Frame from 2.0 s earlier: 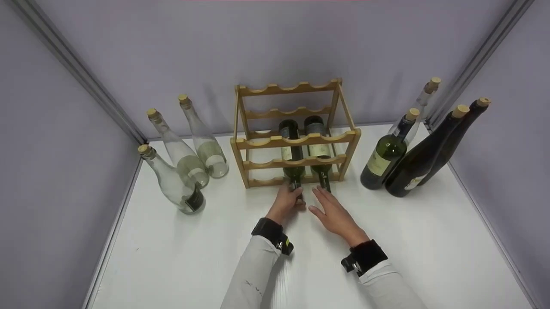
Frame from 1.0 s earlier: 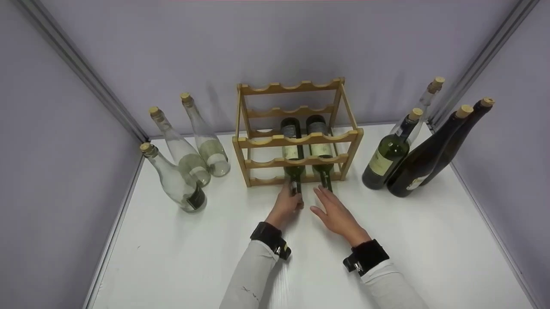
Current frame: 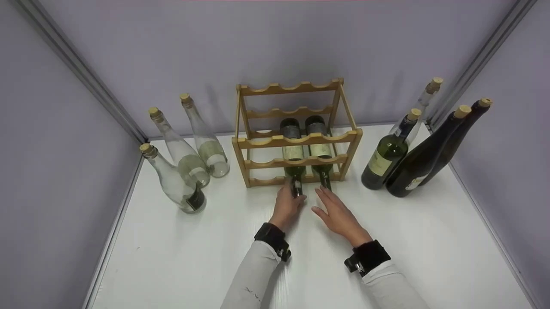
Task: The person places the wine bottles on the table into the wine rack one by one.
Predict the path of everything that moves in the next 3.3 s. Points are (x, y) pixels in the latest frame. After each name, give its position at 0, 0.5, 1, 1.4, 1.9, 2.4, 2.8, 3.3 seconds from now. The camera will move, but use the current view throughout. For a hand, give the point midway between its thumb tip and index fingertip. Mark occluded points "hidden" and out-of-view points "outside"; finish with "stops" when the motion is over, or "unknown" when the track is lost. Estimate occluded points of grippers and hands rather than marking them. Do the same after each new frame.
left hand: (298, 185) (298, 187) (297, 193) (296, 199) (296, 206) (301, 209) (309, 210) (316, 206)
right hand: (313, 198) (319, 198) (325, 198) (331, 197) (341, 191) (364, 181) (386, 169) (395, 151)

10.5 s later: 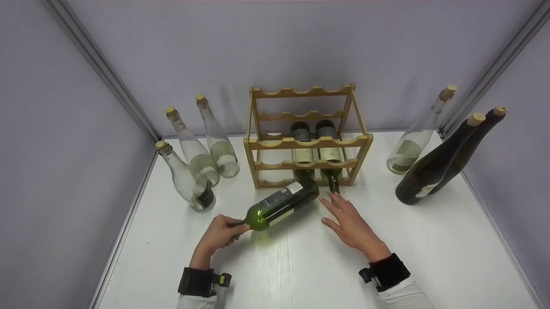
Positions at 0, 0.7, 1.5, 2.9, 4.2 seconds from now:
green wine bottle with cream label: (275, 209) (256, 204) (258, 198) (272, 188) (272, 176)
left hand: (246, 230) (231, 229) (239, 229) (270, 220) (276, 212)

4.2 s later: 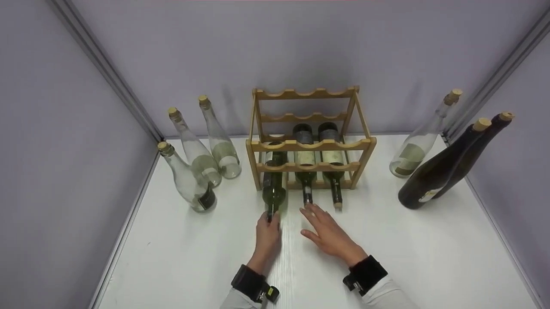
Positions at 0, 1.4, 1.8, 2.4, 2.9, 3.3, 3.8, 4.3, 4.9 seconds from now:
green wine bottle with cream label: (274, 179) (275, 164) (274, 163) stops
left hand: (277, 214) (279, 193) (278, 190) (272, 186) (275, 199) (277, 199) (277, 198) (275, 198) (272, 194)

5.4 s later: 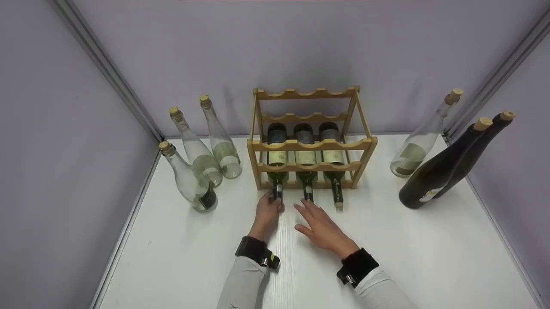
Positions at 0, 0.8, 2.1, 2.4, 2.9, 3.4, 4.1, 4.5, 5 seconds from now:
left hand: (279, 197) (274, 193) (278, 196) (285, 198) (304, 203) (321, 207) (331, 210) (334, 212) (337, 211)
right hand: (294, 215) (294, 212) (345, 200) (356, 199) (380, 192) (410, 191) (430, 186) (432, 177) (432, 174)

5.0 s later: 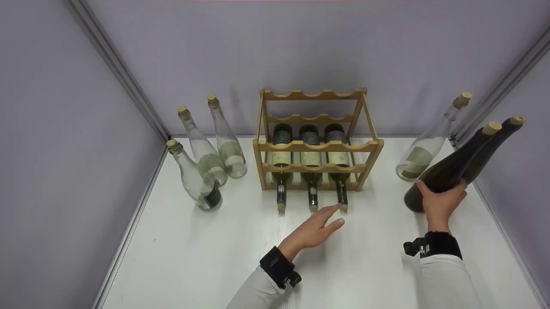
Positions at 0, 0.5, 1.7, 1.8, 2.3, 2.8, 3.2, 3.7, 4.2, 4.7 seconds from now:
tall dark brown wine bottle: (443, 173) (442, 176) (410, 189) (404, 190) (386, 198) (375, 202) (370, 205) (365, 208) (360, 209) (351, 208)
left hand: (342, 212) (340, 207) (332, 190) (330, 189) (321, 181) (329, 200) (326, 218) (325, 220) (320, 218) (311, 220)
right hand: (438, 178) (437, 179) (407, 188) (402, 189) (386, 197) (371, 201) (364, 204) (359, 206) (354, 208) (346, 208)

